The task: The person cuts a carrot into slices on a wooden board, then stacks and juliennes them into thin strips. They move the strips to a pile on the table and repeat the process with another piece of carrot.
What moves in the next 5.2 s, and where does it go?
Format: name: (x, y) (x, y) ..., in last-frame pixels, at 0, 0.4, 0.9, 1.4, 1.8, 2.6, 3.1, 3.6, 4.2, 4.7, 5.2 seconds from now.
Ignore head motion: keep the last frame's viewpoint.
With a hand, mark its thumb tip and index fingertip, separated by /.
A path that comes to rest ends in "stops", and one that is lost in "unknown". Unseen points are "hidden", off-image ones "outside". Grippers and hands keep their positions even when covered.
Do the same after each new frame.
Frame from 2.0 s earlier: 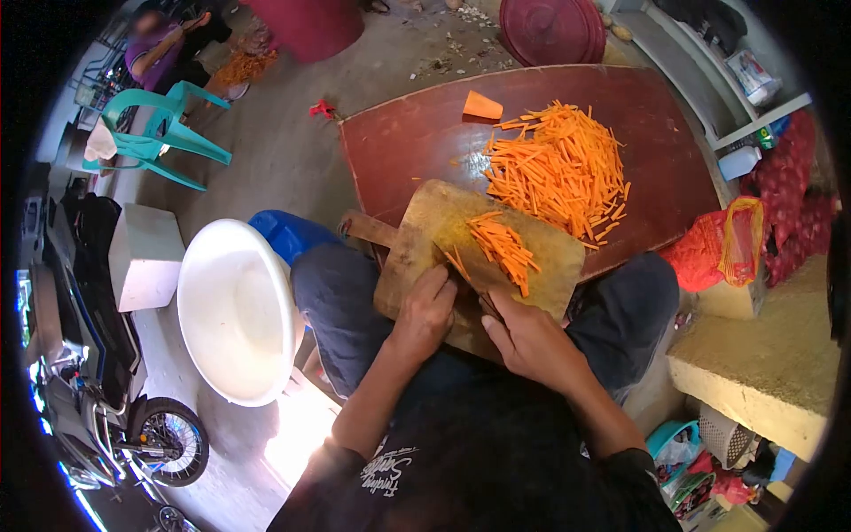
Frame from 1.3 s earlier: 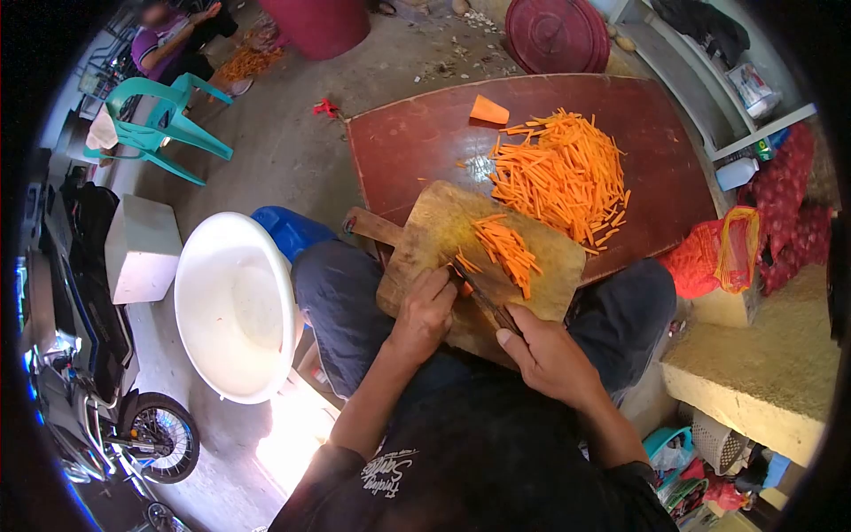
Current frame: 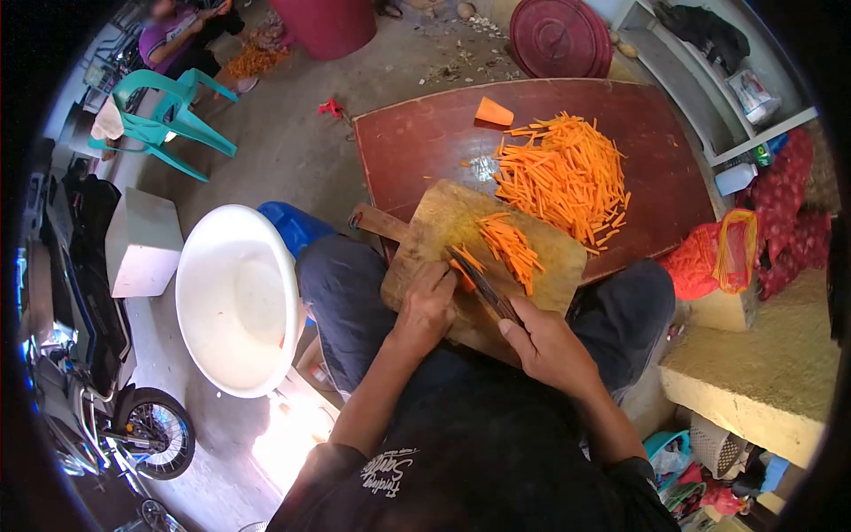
cleaver with patterned blade: (487, 290) (476, 285) (474, 285) (466, 293) (479, 301) (574, 292) (639, 200) (618, 214) (630, 237) (625, 239) (593, 257)
peeled carrot chunk: (495, 113) (495, 113) (495, 113) (495, 113) (495, 113) (495, 113) (495, 113) (495, 113) (495, 113) (502, 117) (448, 207)
small bunch of carrot strips: (508, 249) (508, 249) (508, 249) (508, 249) (508, 249) (518, 239) (535, 200) hidden hidden hidden hidden
left hand: (445, 293)/(454, 279) (443, 292)/(451, 282) (442, 290)/(447, 280) (442, 289)/(444, 284) (443, 286)/(447, 278) (448, 277)/(451, 271) (448, 277)/(450, 272) (451, 276)/(455, 272) (479, 169)/(476, 150) (491, 128)/(508, 109) (453, 225)/(445, 187)
right hand: (501, 323)/(504, 311) (491, 321)/(497, 307) (484, 321)/(490, 298) (487, 322)/(496, 314) (491, 325)/(500, 317) (533, 313)/(540, 307) (585, 216)/(585, 216) (549, 219)/(549, 224) (559, 248)/(549, 246) (560, 252)/(545, 241) (554, 301)/(528, 272)

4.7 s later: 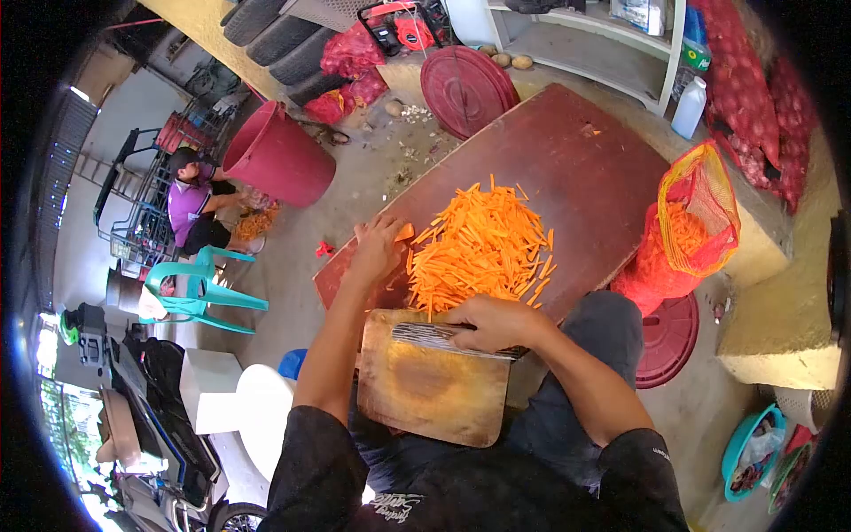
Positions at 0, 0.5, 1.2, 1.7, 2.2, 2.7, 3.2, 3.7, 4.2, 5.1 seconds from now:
cleaver with patterned blade: (436, 338) (404, 368) (327, 424) (327, 424) (327, 424) (327, 424) (327, 424) (327, 424) (373, 403) (393, 413)
peeled carrot chunk: (403, 231) (370, 337) (377, 362) (359, 364) (356, 369) (373, 367) (368, 337) (361, 375) (370, 374) (392, 379)
left hand: (399, 246)/(404, 222) (380, 348)/(363, 322) (385, 370)/(371, 353) (356, 369)/(354, 356) (342, 372)/(357, 356) (361, 370)/(358, 347) (307, 386)/(295, 360) (376, 388)/(356, 350) (379, 380)/(359, 359) (401, 387)/(381, 365)
right hand: (458, 344)/(451, 335) (477, 384)/(447, 366) (424, 336)/(424, 331) (437, 351)/(431, 335) (422, 331)/(425, 315) (405, 412)/(393, 378) (368, 354)/(367, 319) (378, 382)/(351, 348) (447, 387)/(436, 357) (472, 417)/(469, 388)

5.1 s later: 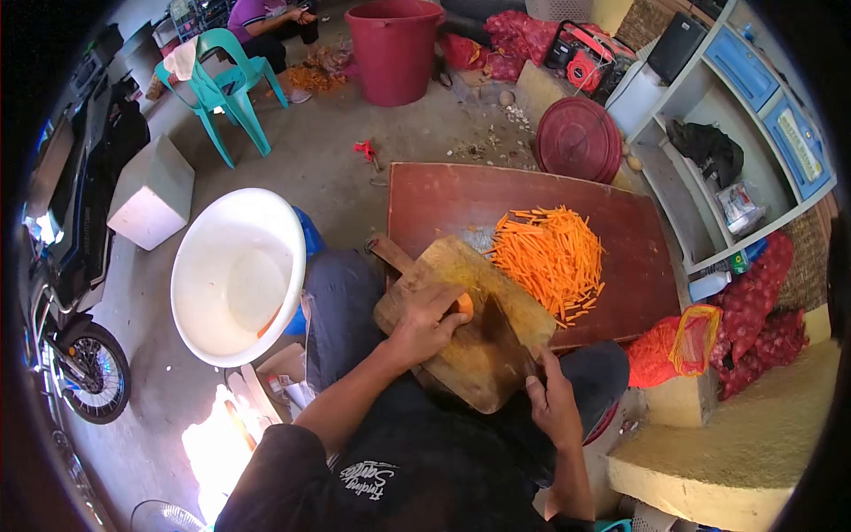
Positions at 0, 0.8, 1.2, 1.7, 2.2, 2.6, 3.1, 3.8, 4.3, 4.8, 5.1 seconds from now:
cleaver with patterned blade: (509, 336) (512, 319) (508, 324) (497, 302) (498, 273) (520, 316) (512, 311) (518, 315) (503, 318) (498, 306) (496, 289)
peeled carrot chunk: (463, 306) (468, 303) (469, 302) (472, 301) (474, 303) (474, 303) (473, 303) (473, 306) (471, 303) (470, 304) (487, 295)
left hand: (461, 318)/(462, 286) (462, 323)/(472, 303) (460, 322)/(472, 302) (459, 322)/(471, 304) (462, 321)/(471, 304) (467, 318)/(480, 302) (464, 319)/(478, 305) stops
right hand: (528, 377)/(534, 352) (517, 381)/(525, 338) (519, 391)/(521, 352) (500, 363)/(503, 330) (489, 348)/(493, 310) (519, 380)/(526, 343) (513, 372)/(515, 340) (515, 379)/(519, 341) (511, 391)/(515, 352) (501, 373)/(504, 341) (486, 353)/(490, 322)

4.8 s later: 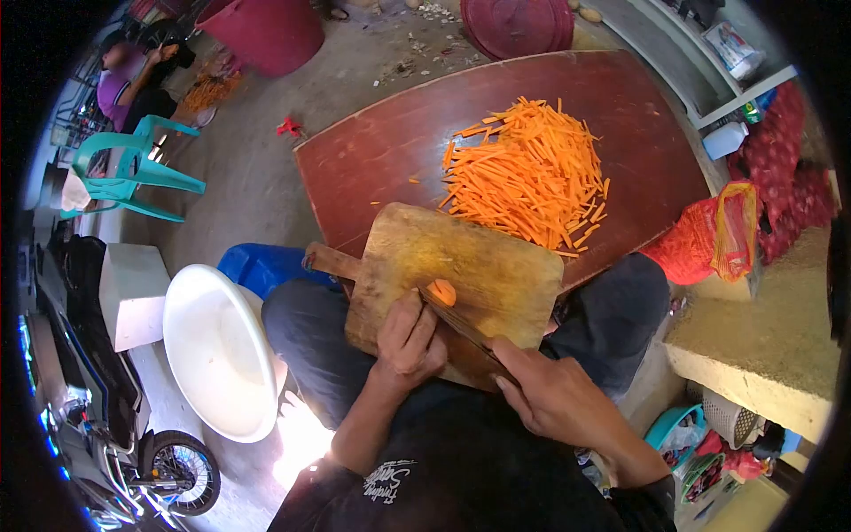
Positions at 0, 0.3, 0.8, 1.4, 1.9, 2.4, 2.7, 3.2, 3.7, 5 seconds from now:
cleaver with patterned blade: (459, 325) (443, 299) (469, 348) (450, 309) (458, 340) (448, 310) (449, 323) (446, 320) (439, 318) (435, 324)
peeled carrot chunk: (440, 293) (455, 278) (451, 281) (454, 276) (447, 282) stops
right hand: (499, 383)/(491, 344) (478, 353)/(469, 314) (506, 406)/(502, 362) (480, 354)/(473, 312) (490, 391)/(483, 343) (478, 352)/(471, 313) (487, 380)/(480, 330) (482, 375)/(474, 331) (482, 379)/(475, 330) (476, 383)/(470, 336)

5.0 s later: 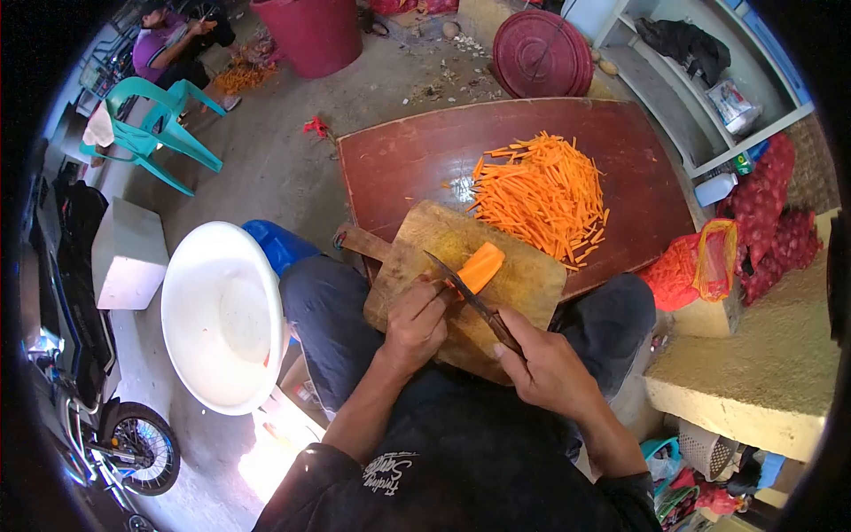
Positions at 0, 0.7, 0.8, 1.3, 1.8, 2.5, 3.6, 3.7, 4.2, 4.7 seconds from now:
cleaver with patterned blade: (467, 295) (473, 307) (472, 300) (472, 294) (477, 296) (479, 293) (477, 295) (477, 295) (469, 302) (533, 298)
left hand: (439, 304)/(455, 290) (445, 301)/(445, 292) (450, 299)/(448, 290) (447, 302)/(453, 288) (445, 305)/(452, 291) (455, 301)/(455, 287) (446, 303)/(454, 289) (442, 304)/(452, 288) (456, 300)/(453, 286) (461, 306)/(453, 268)
right hand: (497, 351)/(495, 309) (498, 353)/(496, 319) (503, 357)/(502, 317) (500, 348)/(499, 309) (501, 345)/(500, 310) (508, 339)/(506, 306) (508, 344)/(503, 308) (508, 344)/(502, 308) (489, 342)/(488, 307) (550, 341)/(544, 322)

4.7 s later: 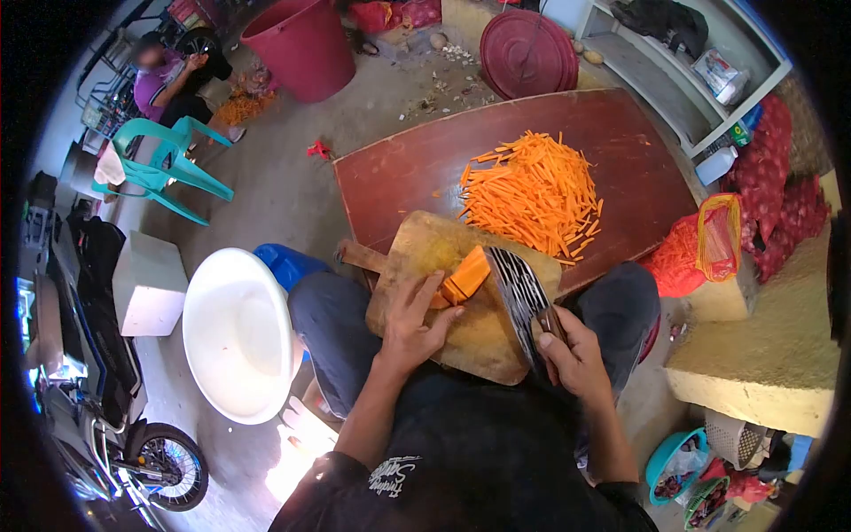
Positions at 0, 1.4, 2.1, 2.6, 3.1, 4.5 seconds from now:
cleaver with patterned blade: (521, 295) (493, 273) (514, 276) (515, 277) (502, 282) (508, 288)
left hand: (454, 308)/(440, 273) (470, 311)/(458, 280) (435, 290)/(417, 254) (437, 303)/(432, 280) (465, 300)/(462, 256) (471, 293)/(469, 245)
right hand: (541, 336)/(535, 318) (508, 303)/(494, 280) (533, 295)/(525, 296) (533, 294)/(525, 296) (522, 320)/(515, 294) (525, 323)/(520, 300)

